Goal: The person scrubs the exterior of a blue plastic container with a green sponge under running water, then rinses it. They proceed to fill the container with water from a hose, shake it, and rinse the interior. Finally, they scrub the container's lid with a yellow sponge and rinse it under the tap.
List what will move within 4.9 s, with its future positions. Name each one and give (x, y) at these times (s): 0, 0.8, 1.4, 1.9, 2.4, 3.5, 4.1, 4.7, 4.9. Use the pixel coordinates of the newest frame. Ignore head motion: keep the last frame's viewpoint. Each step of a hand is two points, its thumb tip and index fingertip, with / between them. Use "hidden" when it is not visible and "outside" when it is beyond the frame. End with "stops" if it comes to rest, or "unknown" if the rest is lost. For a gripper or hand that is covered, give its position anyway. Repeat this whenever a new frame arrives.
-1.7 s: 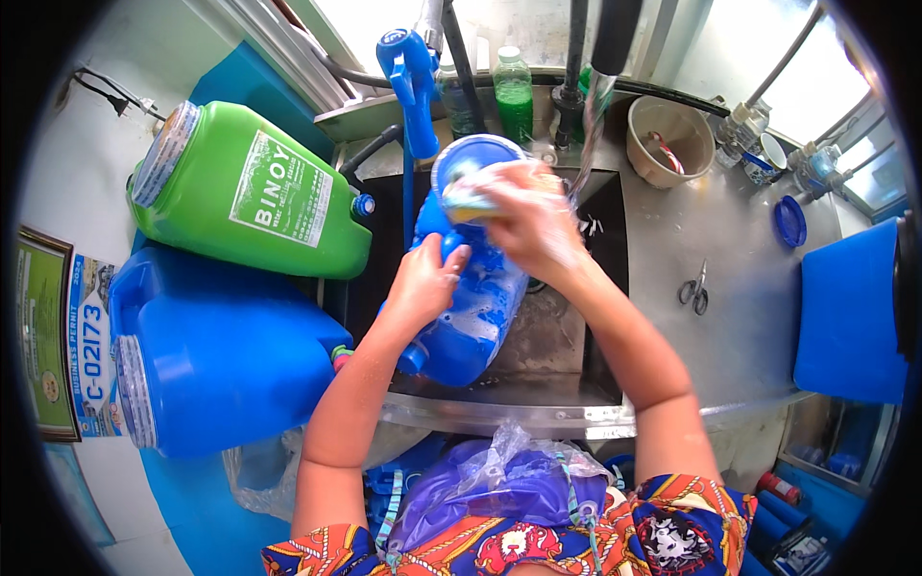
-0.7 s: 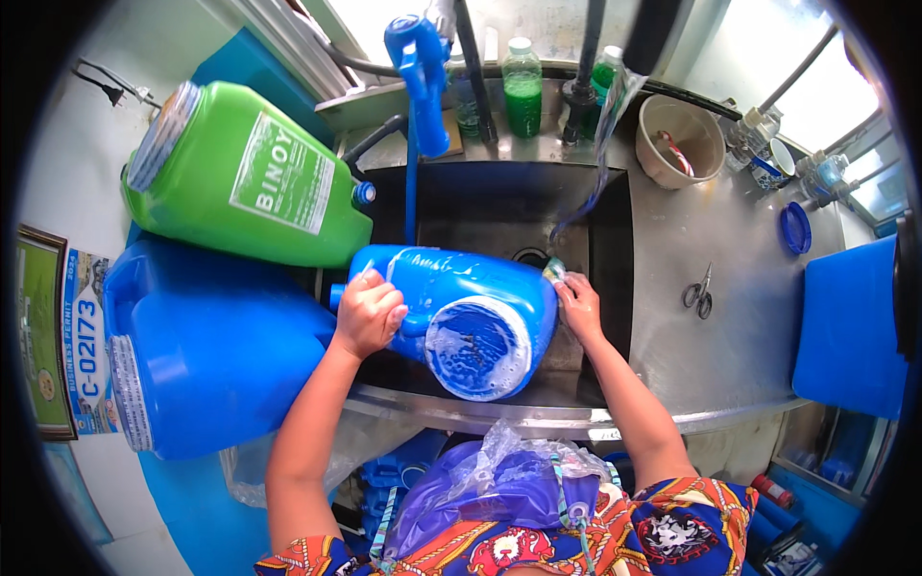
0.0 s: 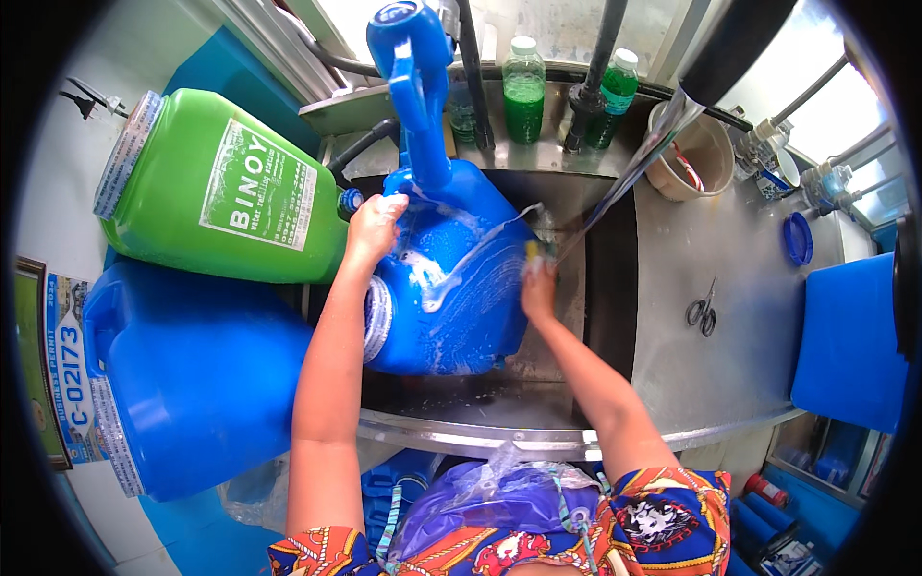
blue plastic water container: (449, 274) (454, 305) (465, 319) (456, 294) (504, 298) (502, 321) (519, 308) (523, 291) (534, 288)
yellow and green sponge: (536, 256) (488, 189) (455, 239) (569, 187) (668, 147) hidden (690, 157) stops
red and white toothbrush: (687, 168) (687, 168) (687, 168) (687, 168) hidden hidden hidden (612, 194) (614, 247)
large round blue lid: (373, 318) (384, 361) (382, 375) (371, 369) (438, 340) (429, 351) (449, 330) (450, 304) (464, 295)
small blue screw cap: hidden hidden (538, 246) (448, 194) (580, 209) (600, 151) hidden hidden hidden
clear plastic seal ring: (377, 318) (387, 362) (386, 377) (374, 371) (440, 342) (431, 354) (451, 332) (452, 307) (466, 298)
left hand: (401, 201)/(394, 219) (422, 236)/(403, 218) (501, 308)/(479, 289) (439, 248)/(420, 249) (557, 248)/(530, 235) (554, 273)/(526, 247) (559, 230)/(535, 187) (567, 208)/(545, 169) (590, 211)/(582, 167)
right hand: (514, 285)/(521, 269) (470, 227)/(475, 200) (477, 225)/(471, 240) (527, 320)/(517, 327) (660, 133)/(680, 135) (587, 169)/(576, 152) (583, 166)/(582, 159) (661, 219)/(654, 198) (646, 272)/(636, 247)

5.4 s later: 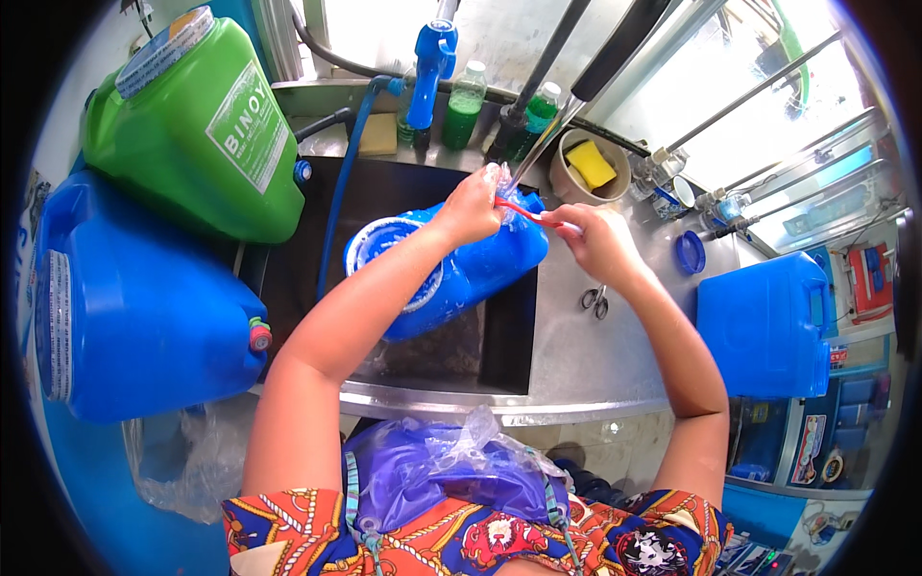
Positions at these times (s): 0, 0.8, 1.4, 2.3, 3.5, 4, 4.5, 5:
blue plastic water container: (454, 266) (425, 271) (422, 268) (410, 271) (409, 265) (413, 268) (410, 270) (425, 259)
red and white toothbrush: (536, 217) (504, 218) (510, 232) (524, 208) (494, 198) (508, 205) (515, 237) (538, 227)
large round blue lid: (393, 262) (358, 288) (346, 296) (319, 271) (330, 278) (330, 272) (324, 248) (342, 246)
clear plastic seal ring: (393, 265) (360, 291) (347, 298) (320, 273) (332, 279) (331, 274) (326, 249) (343, 248)
left hand: (506, 205)/(505, 180) (466, 236)/(447, 210) (450, 238)/(441, 219) (432, 241)/(427, 221) (438, 232)/(431, 213) (445, 242)/(441, 220) (439, 250)/(445, 228) (459, 221)/(454, 200)
right hand: (565, 225)/(552, 217) (533, 254)/(520, 229) (529, 261)/(518, 242) (564, 219)/(538, 215) (533, 220)/(504, 206) (535, 221)/(520, 211) (533, 253)/(517, 242) (552, 241)/(545, 220)

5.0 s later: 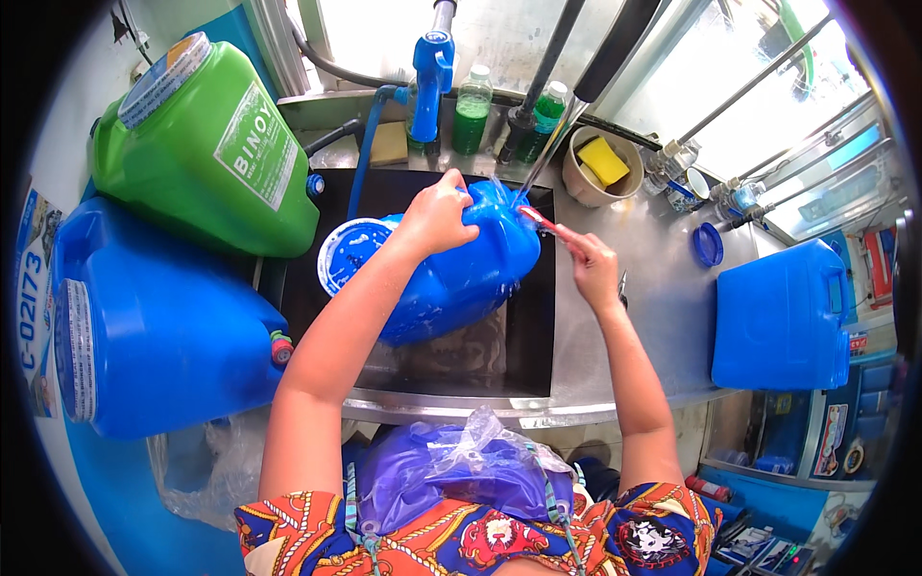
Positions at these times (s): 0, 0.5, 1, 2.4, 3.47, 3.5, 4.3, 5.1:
blue plastic water container: (442, 266) (468, 275) (435, 271) (439, 277) (441, 277) (440, 277) (428, 272) (429, 269)
red and white toothbrush: (553, 229) (630, 190) stops
large round blue lid: (359, 258) (395, 241) (350, 261) (357, 267) (360, 261) (365, 251) (476, 194) (477, 185)
small blue screw cap: hidden hidden (506, 174) (518, 208) (518, 209) (518, 206) hidden hidden
clear plastic seal ring: (360, 259) (394, 241) (356, 260) (366, 265) (369, 254) (372, 246) (482, 193) (484, 184)
left hand: (474, 227)/(467, 206) (523, 242)/(522, 155) (473, 226)/(456, 156) (484, 243)/(470, 227) (483, 233)/(463, 217) (486, 232)/(464, 217) (431, 254)/(417, 241) (446, 246)/(425, 233)
right hand: (568, 241)/(560, 222) (551, 187)/(541, 165) (504, 172)/(484, 164) (504, 211)/(507, 200) (505, 213)/(522, 212) (508, 212)/(530, 217) (505, 177)/(507, 162) (532, 218)/(521, 187)

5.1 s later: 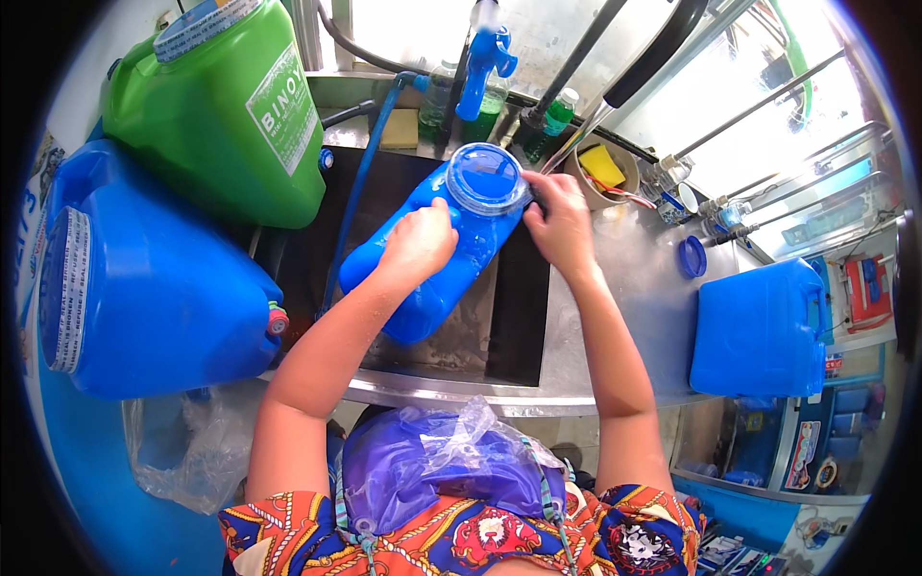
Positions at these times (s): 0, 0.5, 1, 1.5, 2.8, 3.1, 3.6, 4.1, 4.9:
blue plastic water container: (432, 252) (435, 257) (430, 262) (430, 269) (432, 248) (398, 239) (394, 238) (365, 231) (365, 231)
red and white toothbrush: (628, 196) (628, 196) (628, 196) (628, 196) (628, 196) (628, 196) (628, 196) (601, 153) (517, 204)
large round blue lid: (487, 176) (490, 177) (493, 187) (495, 197) (519, 169) (485, 219) (420, 200) (485, 209) (503, 213)
clear plastic seal ring: (487, 179) (491, 179) (494, 191) (494, 201) (463, 323) stops
left hand: (452, 231)/(431, 217) (465, 237)/(448, 224) (459, 250)/(442, 237) (454, 259)/(437, 244) (431, 234)/(422, 215) (384, 189)/(368, 178) (420, 213)/(411, 204) (482, 231)/(477, 222) (502, 229)/(508, 209)
right hand: (537, 211)/(530, 181) (504, 188)/(490, 167) (564, 250)/(570, 244) (519, 165)/(523, 165) (521, 177)/(498, 150) (503, 191)/(492, 183) (490, 202)/(494, 200) (613, 172)/(610, 160) (535, 200)/(539, 198)

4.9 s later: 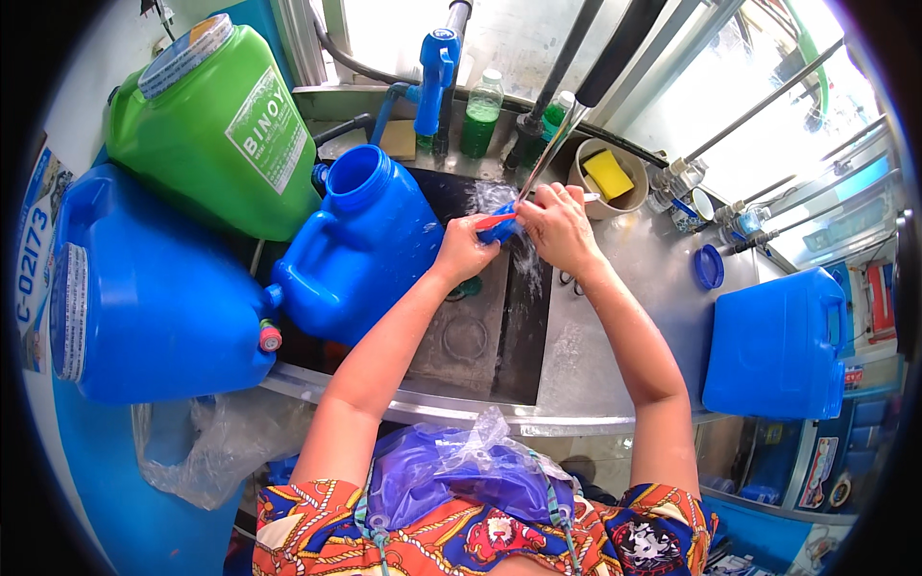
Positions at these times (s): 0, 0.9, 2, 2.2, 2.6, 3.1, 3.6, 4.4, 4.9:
red and white toothbrush: (507, 217) (523, 191) (521, 216) (528, 208) (524, 218) (537, 203) (517, 219) (511, 210) (524, 220)
large round blue lid: (498, 226) (480, 195) (480, 210) (486, 209) (480, 208) (480, 226) (500, 221) (508, 224) (490, 231)
left hand: (498, 243)/(504, 222) (459, 205)/(464, 185) (450, 202)/(465, 205) (453, 199)/(468, 201) (446, 200)/(461, 200) (480, 232)/(472, 218) (494, 249)/(506, 224) (489, 233)/(501, 214) (459, 253)/(467, 221)
right hand: (530, 211)/(535, 209) (522, 209)/(515, 195) (526, 231)/(519, 220) (524, 229)/(519, 220) (528, 230)/(523, 223) (544, 219)/(542, 208) (533, 223)/(529, 221) (537, 207)/(527, 202) (524, 235)/(521, 233)

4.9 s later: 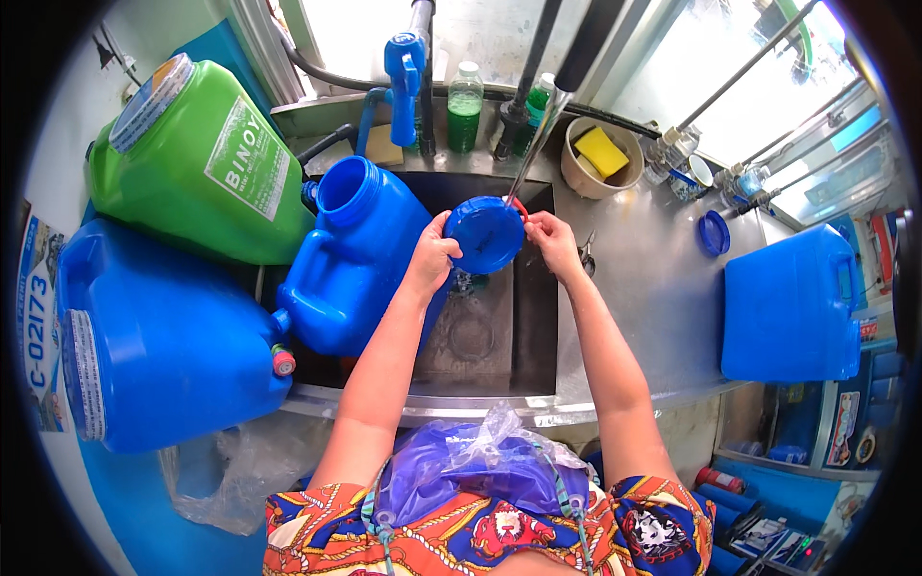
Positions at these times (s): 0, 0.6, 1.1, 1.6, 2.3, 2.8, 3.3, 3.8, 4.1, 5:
blue plastic water container: (353, 262) (353, 262) (353, 262) (377, 269) (459, 269) (463, 267) (456, 267) (436, 259) (420, 251) (445, 271)
red and white toothbrush: (521, 210) (515, 261) (626, 167) (626, 167) (599, 131) (521, 216) (500, 232) (541, 189) (516, 221) (484, 173)
large round blue lid: (484, 235) (497, 199) (495, 214) (568, 240) (672, 256) stops
small blue screw cap: hidden hidden hidden hidden (370, 271) (377, 246) (365, 245) (333, 255) (345, 276) (454, 348)
left hand: (459, 253)/(464, 219) (501, 214)/(496, 192) (479, 247)/(493, 237) (324, 236)/(305, 248) (485, 265)/(454, 255) (488, 274)/(459, 254) (476, 278)/(448, 257) (447, 246)/(411, 234) (443, 219)/(407, 221) (494, 279)/(483, 270)
right hand: (523, 224)/(521, 223) (535, 276)/(528, 272) (525, 222)/(520, 199) (582, 249)/(582, 229) (611, 155)/(605, 149) (532, 212)/(537, 210) (515, 227)/(523, 222) (549, 193)/(553, 191) (525, 238)/(528, 232) (517, 173)/(526, 169)

